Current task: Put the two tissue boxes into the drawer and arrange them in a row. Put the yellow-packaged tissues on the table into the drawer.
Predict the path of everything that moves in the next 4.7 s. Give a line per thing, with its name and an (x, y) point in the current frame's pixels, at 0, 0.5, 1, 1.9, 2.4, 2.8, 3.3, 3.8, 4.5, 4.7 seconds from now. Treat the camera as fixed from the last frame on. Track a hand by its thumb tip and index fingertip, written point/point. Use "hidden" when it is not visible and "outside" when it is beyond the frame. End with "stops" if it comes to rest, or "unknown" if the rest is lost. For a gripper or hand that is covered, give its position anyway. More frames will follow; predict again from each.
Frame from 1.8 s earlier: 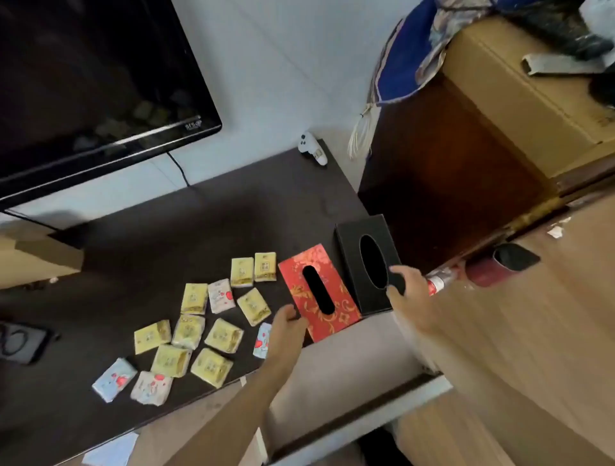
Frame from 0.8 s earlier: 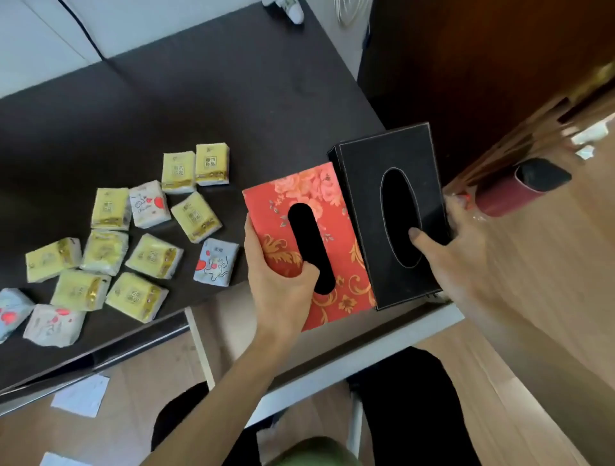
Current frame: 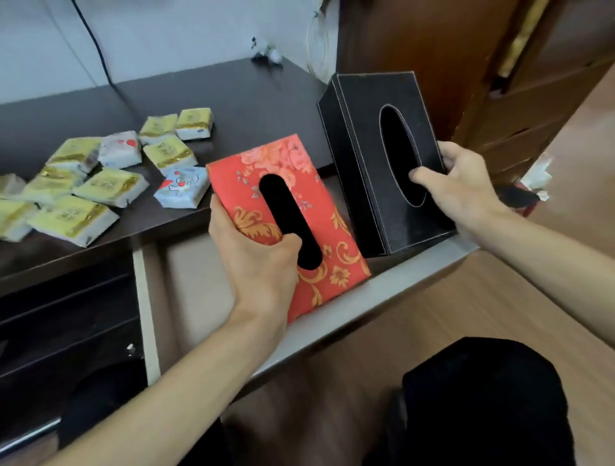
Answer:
red floral tissue box: (288, 223) (318, 296) (333, 300) (337, 300) (376, 309) (303, 315) stops
black leather tissue box: (394, 161) (441, 237) (419, 257) (419, 255) (432, 260) (342, 236) stops
yellow tissue pack: (170, 154) (170, 154) (170, 154) (170, 154) (170, 154) (170, 154) (170, 154) (170, 158) (244, 216) (254, 247)
yellow tissue pack: (74, 220) (74, 220) (74, 220) (74, 220) (74, 220) (74, 220) (85, 218) (95, 216) (200, 267) (235, 284)
left hand: (294, 242)/(247, 191) (317, 292)/(277, 246) (314, 276)/(282, 256) (305, 242)/(290, 244) (339, 249)/(313, 254) (328, 240)/(321, 232) (136, 148)/(149, 157) (99, 209)/(72, 200) (201, 295)/(193, 235) (236, 303)/(218, 265)
right hand: (411, 177)/(411, 151) (434, 221)/(426, 200) (416, 237)/(430, 214) (401, 218)/(364, 187) (396, 222)/(365, 190) (382, 200)/(361, 186) (236, 137)/(224, 140) (136, 152)/(173, 141) (215, 215)/(221, 195) (230, 249)/(245, 238)

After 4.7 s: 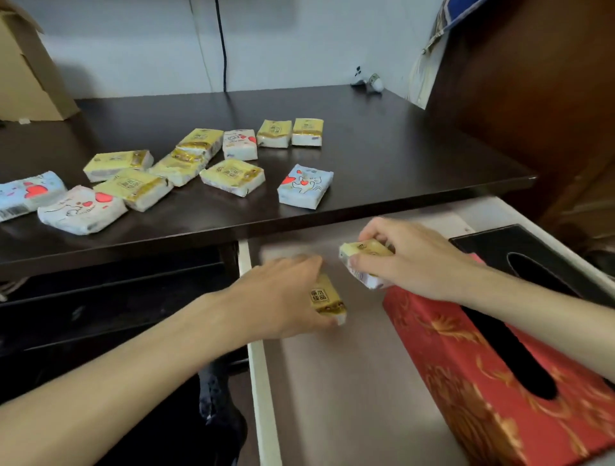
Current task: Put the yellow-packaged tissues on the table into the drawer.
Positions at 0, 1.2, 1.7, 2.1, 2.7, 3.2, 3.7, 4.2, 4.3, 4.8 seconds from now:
yellow tissue pack: (365, 262) (362, 298) stops
yellow tissue pack: (275, 133) (275, 133) (275, 133) (275, 133) (281, 131) (318, 103) (357, 271) (344, 383) stops
yellow tissue pack: (307, 132) (307, 132) (307, 132) (307, 132) (309, 132) (354, 137) (404, 271) (394, 361) (395, 366) (400, 374)
left hand: (345, 319)/(321, 273) (331, 331)/(318, 288) (326, 250)/(318, 227) (279, 126)/(281, 111) (282, 145)/(284, 125) (330, 108)/(312, 95) (388, 297)/(362, 253) (363, 412)/(351, 349) (371, 416)/(354, 350) (346, 420)/(344, 362)
right hand: (350, 258)/(359, 251) (377, 323)/(353, 284) (356, 234)/(348, 223) (326, 126)/(325, 115) (307, 150)/(318, 120) (350, 132)/(354, 132) (406, 296)/(393, 238) (411, 396)/(388, 328) (406, 393)/(381, 323) (398, 385)/(384, 350)

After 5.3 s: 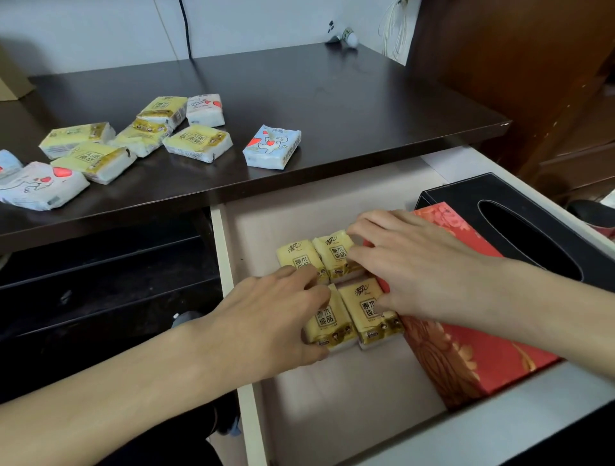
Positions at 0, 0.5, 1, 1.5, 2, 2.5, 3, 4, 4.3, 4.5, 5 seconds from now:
yellow tissue pack: (301, 260) (308, 267) (312, 267) (306, 267) stops
yellow tissue pack: (95, 161) (95, 161) (95, 161) (95, 161) (104, 157) (113, 157) (257, 253) (351, 388) (352, 390) (351, 391) (339, 391)
yellow tissue pack: (198, 142) (198, 142) (198, 142) (198, 142) (192, 143) (186, 128) (314, 198) (416, 363) (402, 355) (396, 361) (401, 374)
left hand: (333, 350)/(319, 305) (326, 316)/(302, 270) (332, 309)/(310, 263) (281, 207)/(278, 205) (123, 167)/(101, 160) (123, 168)/(105, 148) (277, 288)/(274, 225) (376, 448)/(358, 382) (376, 445)/(360, 382) (379, 441)/(359, 380) (340, 416)/(337, 319)
right hand: (369, 306)/(349, 259) (356, 307)/(332, 243) (352, 304)/(337, 254) (300, 193)/(296, 192) (178, 132)/(181, 118) (189, 146)/(169, 109) (307, 214)/(283, 190) (417, 398)/(395, 359) (406, 386)/(415, 366) (409, 388)/(420, 375) (391, 362)/(358, 267)

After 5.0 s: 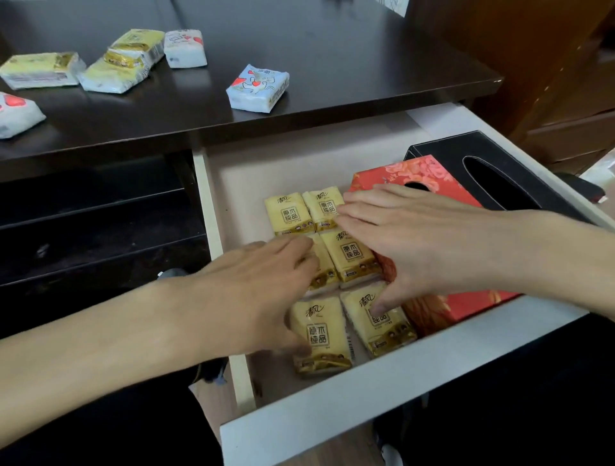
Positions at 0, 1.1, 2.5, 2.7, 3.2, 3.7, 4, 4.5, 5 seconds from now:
yellow tissue pack: (320, 334) (329, 321) stops
yellow tissue pack: (42, 69) (42, 69) (61, 63) (60, 34) (158, 45) (288, 192) (287, 200) (289, 205) (286, 205)
yellow tissue pack: (136, 46) (136, 46) (132, 25) outside (245, 47) (331, 165) (328, 194) stops
left hand: (319, 347)/(320, 265) (301, 189)/(288, 185) (75, 63)/(40, 51) (68, 48)/outside (177, 77)/outside (294, 216)/(300, 154) (291, 226)/(296, 161) (294, 231)/(293, 189) (289, 189)/(283, 147)
right hand: (370, 303)/(343, 218) (328, 197)/(316, 187) (121, 45)/outside (122, 25)/outside (238, 87)/outside (329, 191)/(304, 122) (330, 216)/(304, 156) (337, 221)/(309, 185) (313, 180)/(295, 147)

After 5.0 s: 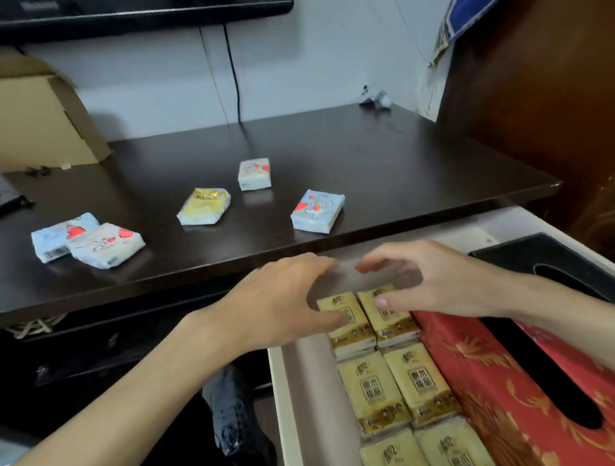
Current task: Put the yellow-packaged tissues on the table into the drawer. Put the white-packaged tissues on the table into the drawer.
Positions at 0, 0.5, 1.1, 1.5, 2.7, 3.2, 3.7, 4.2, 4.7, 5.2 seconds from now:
pale blue cartoon tissue pack: (63, 236) (64, 236) (64, 235) (76, 240) (261, 221) (295, 245) (384, 399) (387, 401) (375, 380) (375, 380)
pale blue cartoon tissue pack: (318, 210) (318, 210) (318, 210) (318, 210) (318, 211) (347, 225) (428, 371) (427, 376) (420, 369) (420, 369)
white cartoon tissue pack: (107, 245) (107, 245) (92, 244) (142, 213) (315, 179) stops
white cartoon tissue pack: (255, 174) (255, 174) (255, 174) (255, 174) (255, 174) (255, 174) (255, 174) (255, 174) (255, 174) (268, 176)
left hand: (352, 318)/(341, 266) (121, 207)/(112, 193) (48, 254)/(36, 251) (66, 259)/(37, 231) (268, 230)/(258, 194) (309, 272)/(306, 214) (406, 445)/(397, 352) (407, 457)/(391, 374) (300, 199)/(294, 197) (274, 191)/(271, 161)
right hand: (374, 302)/(354, 265) (222, 186)/(215, 178) (87, 263)/(95, 234) (144, 228)/(140, 208) (314, 233)/(315, 186) (359, 250)/(340, 199) (448, 409)/(397, 316) (434, 394)/(403, 350) (372, 191)/(366, 194) (314, 195)/(309, 176)

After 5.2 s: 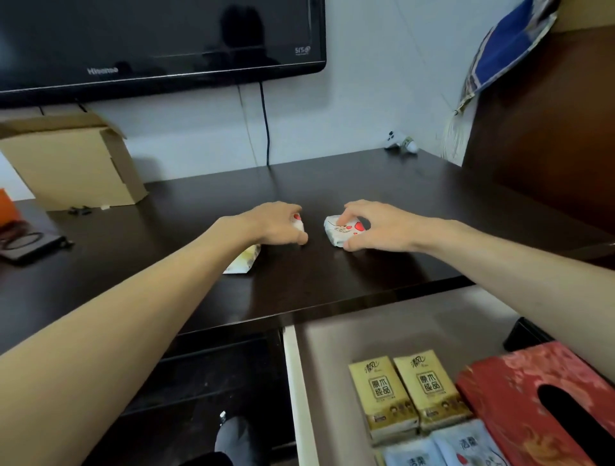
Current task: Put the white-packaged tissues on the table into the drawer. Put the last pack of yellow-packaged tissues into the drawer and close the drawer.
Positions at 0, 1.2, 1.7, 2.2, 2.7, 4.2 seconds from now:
crumpled yellow tissue pack: (244, 258) (244, 258) (244, 258) (244, 258) (244, 258) (286, 259)
white cartoon tissue pack: (344, 230) hidden hidden outside stops
white cartoon tissue pack: (297, 224) outside outside outside outside outside
left hand: (303, 239)/(300, 208) outside outside outside outside/(438, 454) (268, 270)/(274, 256)

